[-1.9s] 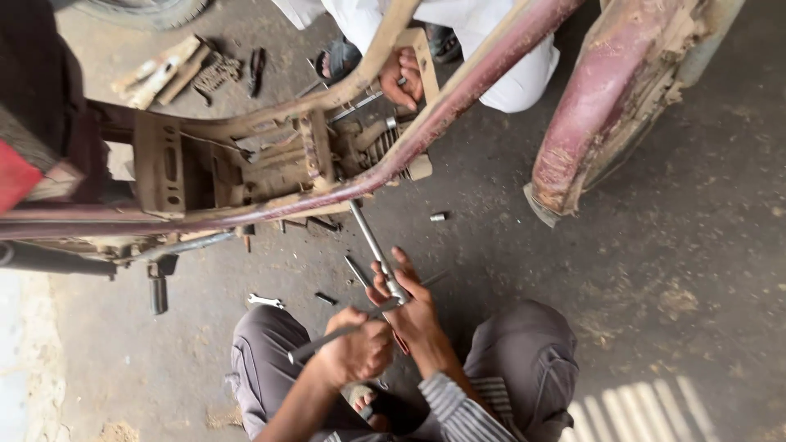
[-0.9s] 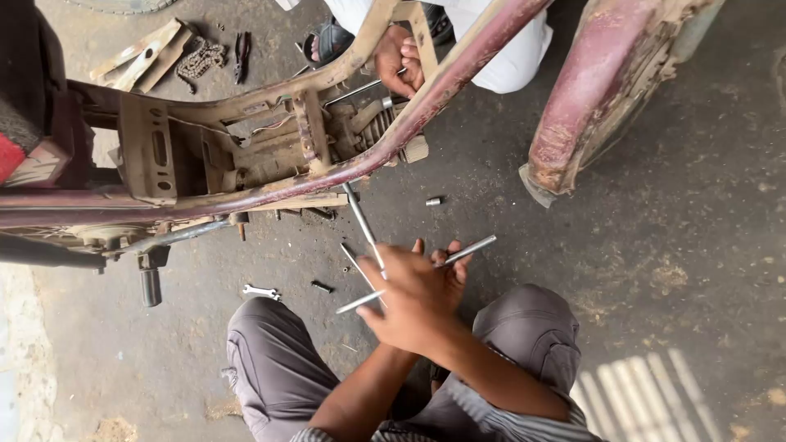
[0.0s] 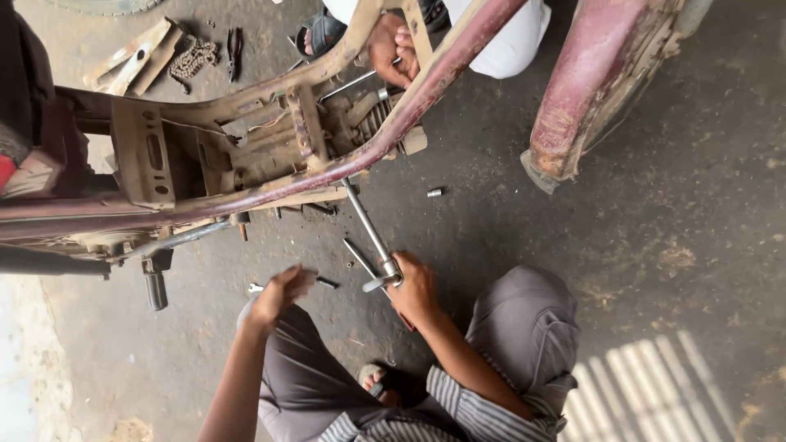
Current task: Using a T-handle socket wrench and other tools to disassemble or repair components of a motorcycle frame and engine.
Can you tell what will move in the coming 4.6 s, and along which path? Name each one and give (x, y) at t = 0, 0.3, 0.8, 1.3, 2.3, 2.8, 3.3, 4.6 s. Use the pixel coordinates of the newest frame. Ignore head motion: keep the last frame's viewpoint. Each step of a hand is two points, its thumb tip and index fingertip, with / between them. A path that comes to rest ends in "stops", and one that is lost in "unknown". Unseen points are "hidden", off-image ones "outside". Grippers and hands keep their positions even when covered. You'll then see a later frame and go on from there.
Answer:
steel sliding T-handle of socket wrench: (381, 282) (385, 268) (420, 246) (356, 302) (447, 261) (370, 293) (448, 254) (375, 287)
left hand: (306, 262)/(318, 261) (372, 196)/(377, 208) (364, 185)/(358, 203) (371, 194)/(358, 208) (376, 191)/(361, 203) (367, 188)/(352, 199) (368, 183)/(353, 194) (370, 190)/(363, 208)
right hand: (386, 266)/(383, 259) (391, 256)/(389, 240) (433, 233)/(429, 226) (294, 364)/(289, 327) (475, 259)/(490, 229) (341, 306)/(349, 291) (493, 272)/(500, 214) (311, 328)/(299, 316)

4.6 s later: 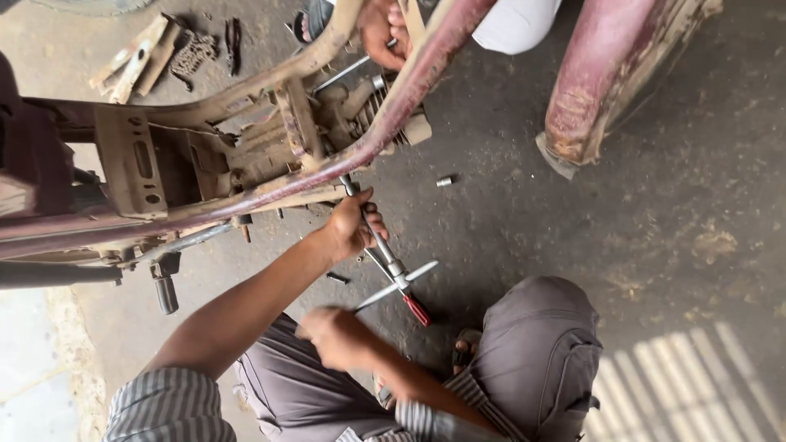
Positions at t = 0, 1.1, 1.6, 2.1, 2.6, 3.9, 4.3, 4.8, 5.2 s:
steel sliding T-handle of socket wrench: (387, 291) (400, 291) (457, 267) (412, 296) (428, 294) (338, 333) (361, 318) (401, 300) (411, 301)
long steel socket extension shaft: (372, 227) (372, 240) (370, 241) (373, 248) (369, 240) (363, 247) (360, 244) stops
left hand: (375, 193)/(368, 213) (373, 197)/(358, 208) (369, 190)/(354, 204) (363, 190)/(349, 203) (369, 191)/(354, 204) (358, 196)/(348, 211) (328, 191)/(345, 204) (330, 212)/(328, 206) (336, 220)/(329, 215)
right hand: (325, 336)/(312, 325) (375, 292)/(379, 283) (482, 265)/(484, 246) (418, 260)/(422, 260) (467, 302)/(419, 289) (281, 356)/(316, 346) (359, 281)/(374, 253) (387, 279)/(370, 265) (372, 279)/(370, 262)

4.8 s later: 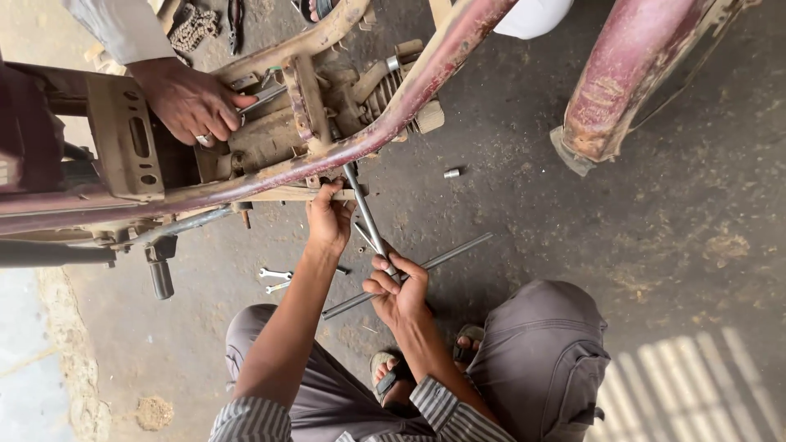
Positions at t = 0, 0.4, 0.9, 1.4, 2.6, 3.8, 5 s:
steel sliding T-handle of socket wrench: (408, 275) (417, 277) (367, 282) (386, 274) (442, 256) (444, 275) (452, 267)
long steel socket extension shaft: (367, 216) (366, 214) (364, 202) (363, 201) (363, 219) (379, 234) (384, 218)
left hand: (335, 183)/(333, 177) (341, 193)/(334, 187) (338, 304)/(357, 267) (367, 292)/(341, 291) (429, 212)/(450, 245) (443, 222)/(494, 236) (440, 229)/(465, 254)
right hand: (393, 254)/(377, 239) (378, 253)/(376, 236) (378, 245)/(383, 223) (377, 259)/(381, 222) (554, 273)/(538, 284) (399, 360)/(387, 322) (721, 293)/(669, 337)

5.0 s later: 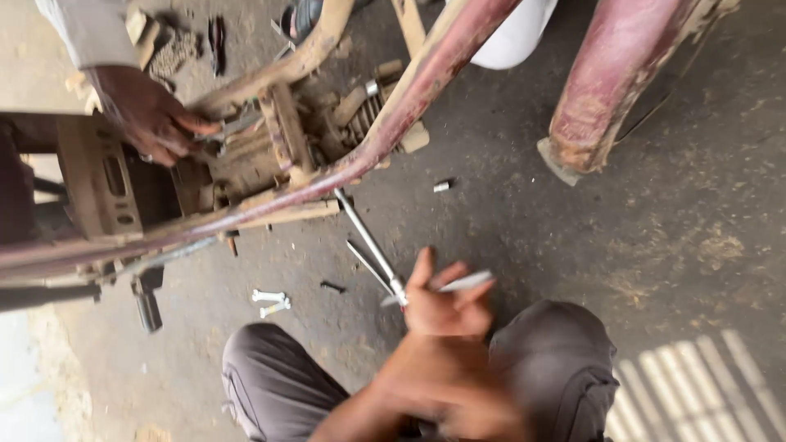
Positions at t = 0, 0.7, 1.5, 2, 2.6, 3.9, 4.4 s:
steel sliding T-handle of socket wrench: (438, 289) (373, 322) (349, 349) (351, 335) (391, 300) (419, 326) (424, 317)
long steel socket extension shaft: (370, 243) (363, 251) (353, 257) (349, 243) (352, 241) (333, 254) (337, 249)
left hand: (425, 251)/(450, 276) (332, 358)/(336, 370) (343, 315)/(340, 353) (318, 293)/(333, 294) (333, 230)/(310, 210) (334, 241)/(316, 237) (325, 237)/(318, 238)
right hand: (689, 313)/(645, 358) (460, 271)/(446, 269) (538, 377)/(524, 373) (390, 278)/(372, 276) (366, 283)/(375, 257) (407, 284)/(412, 290) (363, 277)/(340, 288)

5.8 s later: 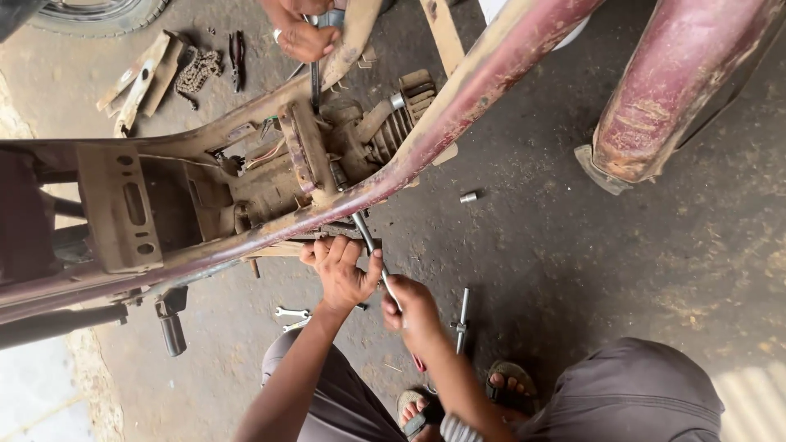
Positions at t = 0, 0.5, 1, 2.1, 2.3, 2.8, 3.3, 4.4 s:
long steel socket extension shaft: (378, 262) (375, 245) (387, 245) (387, 233) (384, 234) (384, 242) (402, 251) (403, 248)
left hand: (378, 250)/(363, 252) (371, 244)/(365, 243) (379, 243)/(382, 220) (382, 231)/(384, 214) (384, 230)/(383, 214) (395, 237)/(380, 215) stops
right hand: (394, 276)/(383, 290) (390, 273)/(389, 287) (394, 260)/(391, 287) (397, 258)/(397, 276) (392, 261)/(397, 274) (396, 269)/(406, 271) (459, 297)/(480, 298) (456, 292)/(465, 289)

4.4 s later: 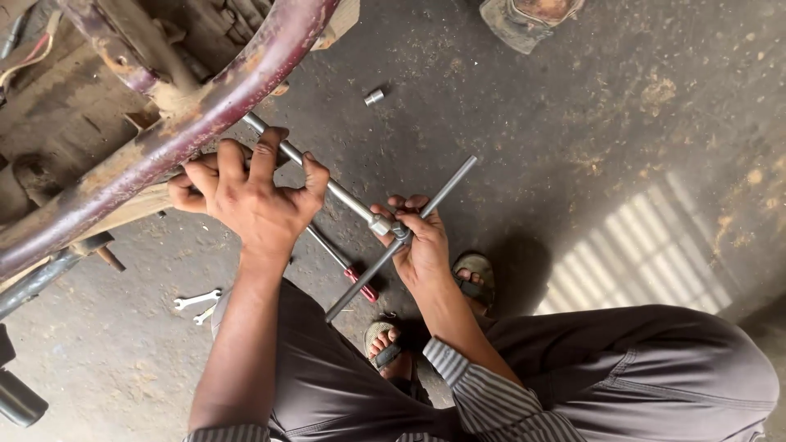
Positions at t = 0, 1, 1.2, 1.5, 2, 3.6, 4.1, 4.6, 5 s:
steel sliding T-handle of socket wrench: (402, 238) (365, 251) (386, 219) (379, 256) (384, 194) (343, 222) (304, 251) (356, 211) (370, 199)
long steel socket extension shaft: (322, 178) (315, 175) (322, 167) (325, 164) (298, 120) (286, 163) (263, 176) (264, 130) (305, 141)
left hand: (304, 157)/(277, 138) (303, 157)/(271, 128) (305, 151)/(279, 125) (332, 157)/(290, 131) (377, 243)/(336, 172) unknown
right hand: (397, 214)/(406, 208) (371, 213)/(355, 195) (358, 220)/(348, 187) (374, 209)/(365, 176) (371, 190)/(348, 154) (413, 95)/(391, 109) (203, 337)/(219, 317) unknown

